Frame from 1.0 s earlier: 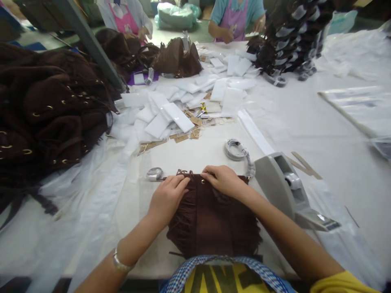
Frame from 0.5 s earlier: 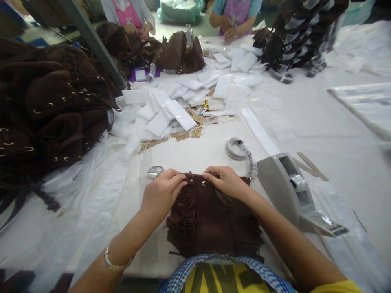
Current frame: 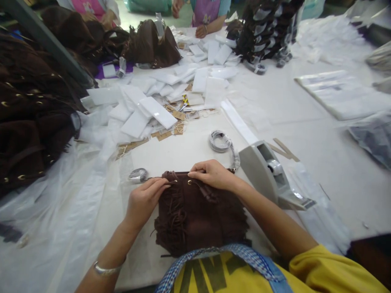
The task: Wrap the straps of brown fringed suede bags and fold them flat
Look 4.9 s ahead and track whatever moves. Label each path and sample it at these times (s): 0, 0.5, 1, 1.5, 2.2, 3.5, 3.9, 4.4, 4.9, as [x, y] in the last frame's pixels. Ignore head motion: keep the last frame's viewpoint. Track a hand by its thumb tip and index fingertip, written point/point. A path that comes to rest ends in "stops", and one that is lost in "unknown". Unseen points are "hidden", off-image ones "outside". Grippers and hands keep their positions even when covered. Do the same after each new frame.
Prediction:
brown fringed suede bag: [200, 212] [201, 212] [199, 210] [199, 211] [203, 207] [204, 206] [204, 198] [202, 207] [198, 212]
left hand: [166, 187]/[168, 182] [159, 184]/[161, 176] [171, 201]/[175, 191] [167, 185]/[170, 188] [169, 184]/[173, 188] [182, 186]/[181, 186] [196, 172]/[190, 175] [182, 192]/[177, 182] [188, 233]/[196, 212]
right hand: [190, 175]/[191, 178] [194, 184]/[189, 176] [191, 201]/[183, 192] [188, 214]/[182, 209] [187, 219]/[185, 218] [188, 217]/[189, 217] [186, 217]/[186, 215] [211, 177]/[220, 181] [213, 230]/[204, 210]

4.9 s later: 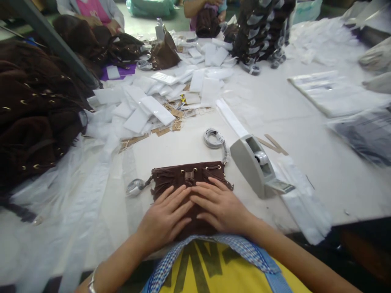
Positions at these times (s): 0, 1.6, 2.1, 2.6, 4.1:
brown fringed suede bag: [191, 195] [191, 198] [190, 193] [189, 188] [197, 231]
small white wrapping sheet: hidden hidden [195, 82] [189, 97] [197, 217]
left hand: [181, 214]/[189, 196] [194, 185]/[197, 186] unknown
right hand: [204, 210]/[196, 193] [193, 117]/[196, 115] [188, 105]/[188, 99] [194, 89]/[194, 93] [200, 210]/[196, 208]

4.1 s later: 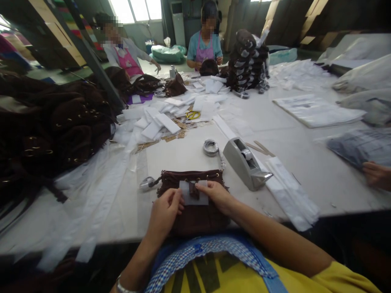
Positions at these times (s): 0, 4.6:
small white wrapping sheet: [194, 193] [187, 200]
left hand: [184, 189]/[184, 196] [189, 200]/[187, 196]
right hand: [196, 185]/[194, 189] [263, 164]/[260, 161]

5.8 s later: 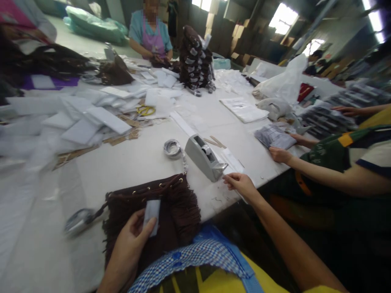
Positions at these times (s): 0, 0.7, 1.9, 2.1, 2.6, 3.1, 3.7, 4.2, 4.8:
small white wrapping sheet: [152, 216] [149, 219] [150, 215] [150, 214] [150, 216] [151, 216] [149, 216] [148, 218] [150, 209]
piece of clear tape: [224, 175] [153, 211] hidden hidden hidden hidden hidden hidden hidden
piece of clear tape: hidden hidden hidden hidden [223, 164] [223, 175] [151, 216] hidden hidden
left hand: [157, 217]/[151, 210] [154, 219]/[153, 211] [154, 216]/[152, 209] [155, 215]/[151, 209] [155, 216]/[150, 210] [155, 216]/[151, 210] [154, 221]/[150, 211] [151, 223]/[150, 210] [149, 221]/[145, 204]
right hand: [221, 176]/[222, 180] [155, 209]/[150, 188] [183, 186]/[179, 170] [217, 157]/[216, 157] [230, 160]/[225, 164] [220, 174]/[220, 178] [151, 220]/[146, 198] [163, 214]/[156, 197] [173, 199]/[167, 191]

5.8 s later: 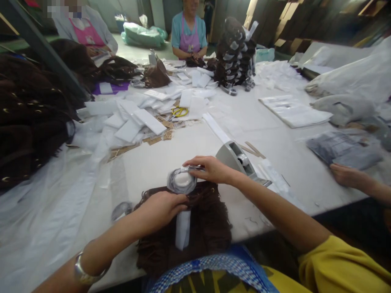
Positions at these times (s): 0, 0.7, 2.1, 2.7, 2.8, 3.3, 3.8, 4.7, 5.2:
brown fringed suede bag: [186, 226] [183, 224] [185, 230] [182, 218] [181, 216] [180, 216] [179, 216] [181, 215] [181, 221]
left hand: [185, 207]/[190, 208] [179, 185]/[178, 189] [198, 251]/[208, 236] [188, 238]/[182, 216] [186, 237]/[181, 215] [186, 236]/[181, 214] [187, 236]/[181, 213] [188, 237]/[182, 214] [110, 261]/[120, 248]
right hand: [191, 172]/[183, 166] [186, 192]/[198, 192] [182, 196]/[184, 190] [226, 209]/[222, 208] [234, 204]/[230, 203] [216, 198]/[216, 196] [215, 205]/[210, 200] [242, 228]/[229, 225] [214, 245]/[199, 243]

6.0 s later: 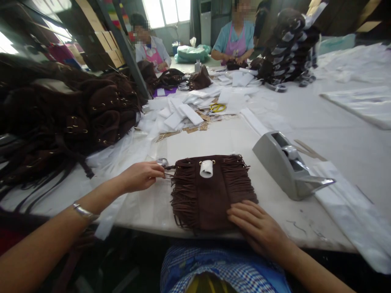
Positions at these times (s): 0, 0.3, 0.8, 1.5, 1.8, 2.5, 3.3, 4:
left hand: [158, 179]/[167, 183] [173, 179]/[169, 182] [186, 176]/[196, 166] [162, 180]/[167, 179] [162, 178]/[170, 177] [179, 181]/[188, 175] [173, 173]/[179, 168] [167, 175]/[170, 170]

